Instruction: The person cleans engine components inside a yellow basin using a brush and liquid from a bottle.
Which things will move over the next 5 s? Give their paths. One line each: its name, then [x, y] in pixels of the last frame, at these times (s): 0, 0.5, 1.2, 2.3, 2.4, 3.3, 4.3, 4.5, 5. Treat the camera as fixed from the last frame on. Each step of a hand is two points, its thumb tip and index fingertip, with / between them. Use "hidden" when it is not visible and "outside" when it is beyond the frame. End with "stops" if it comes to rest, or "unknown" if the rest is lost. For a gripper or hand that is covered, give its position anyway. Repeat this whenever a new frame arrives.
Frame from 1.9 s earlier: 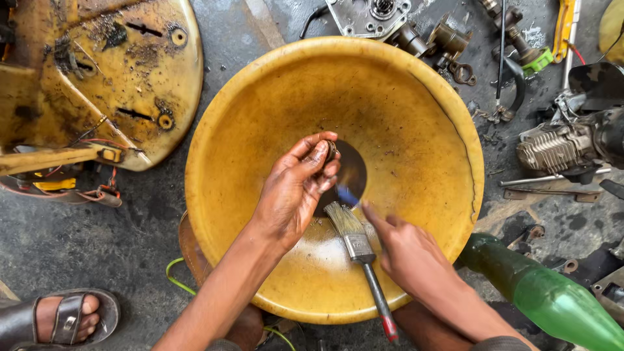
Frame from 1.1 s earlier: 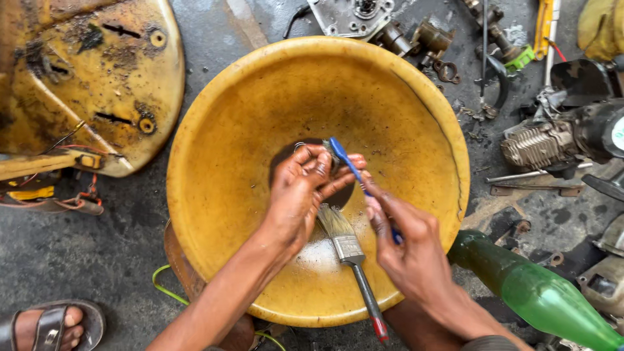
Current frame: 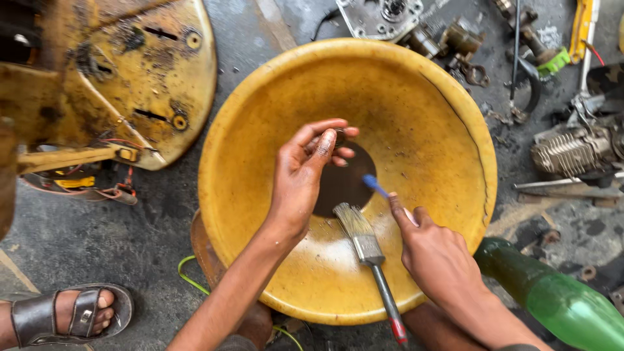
blue and pink toothbrush: [400, 208] [424, 219] [398, 221] [382, 245] [400, 228] [403, 229] [383, 231] [378, 236] [388, 223]
small metal bearing ring: [337, 137] [361, 170] [347, 198] [347, 198] [348, 207] [332, 188] [337, 200] [335, 203] [336, 207]
left hand: [332, 135]/[345, 124] [359, 175]/[373, 161] [351, 199]/[357, 193] [350, 194]/[358, 191] [352, 205]/[357, 201] [330, 204]/[340, 176] [341, 204]/[345, 197] [340, 204]/[343, 196] [341, 210]/[343, 206]
right hand: [407, 241]/[387, 197] [441, 239]/[433, 205] [421, 243]/[385, 208] [405, 274]/[387, 240] [422, 258]/[403, 221] [414, 255]/[402, 228] [416, 257]/[377, 219] [384, 259]/[369, 227] [401, 247]/[383, 223]

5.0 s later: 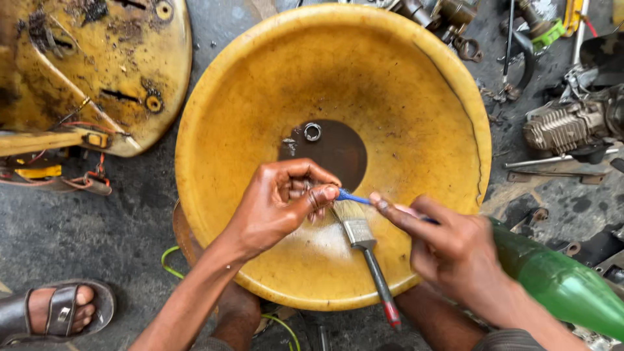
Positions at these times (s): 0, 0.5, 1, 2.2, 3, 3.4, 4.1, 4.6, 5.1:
blue and pink toothbrush: [388, 206] [397, 203] [413, 201] [389, 196] [364, 225] [374, 220] [409, 204] [379, 217] [375, 232]
small metal bearing ring: [332, 190] [332, 178] [323, 168] [334, 186] [327, 187] [327, 184] [319, 175] [332, 187] [337, 198]
left hand: [338, 194]/[339, 189] [326, 185]/[332, 168] [324, 184]/[331, 154] [343, 192]/[345, 193] [339, 191]/[343, 194] [337, 183]/[340, 192] [323, 190]/[328, 162] [337, 196]/[344, 187] [348, 200]/[350, 208]
right hand: [401, 231]/[383, 206] [401, 235]/[389, 206] [427, 223]/[406, 196] [414, 209]/[380, 198] [377, 248]/[355, 217] [390, 231]/[372, 206] [427, 231]/[401, 201] [413, 239]/[381, 206] [387, 248]/[368, 219]

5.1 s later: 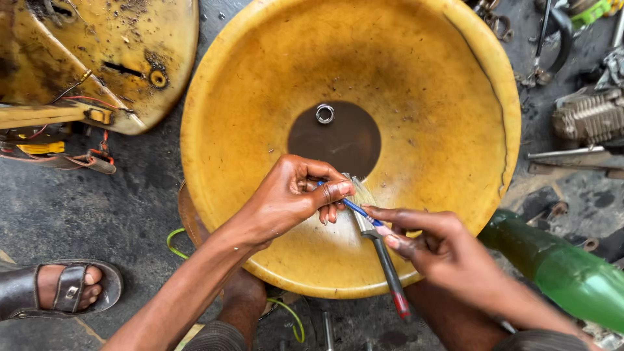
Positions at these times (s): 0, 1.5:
blue and pink toothbrush: [374, 223] [398, 212]
right hand: [386, 240]/[369, 209] [429, 250]/[385, 206]

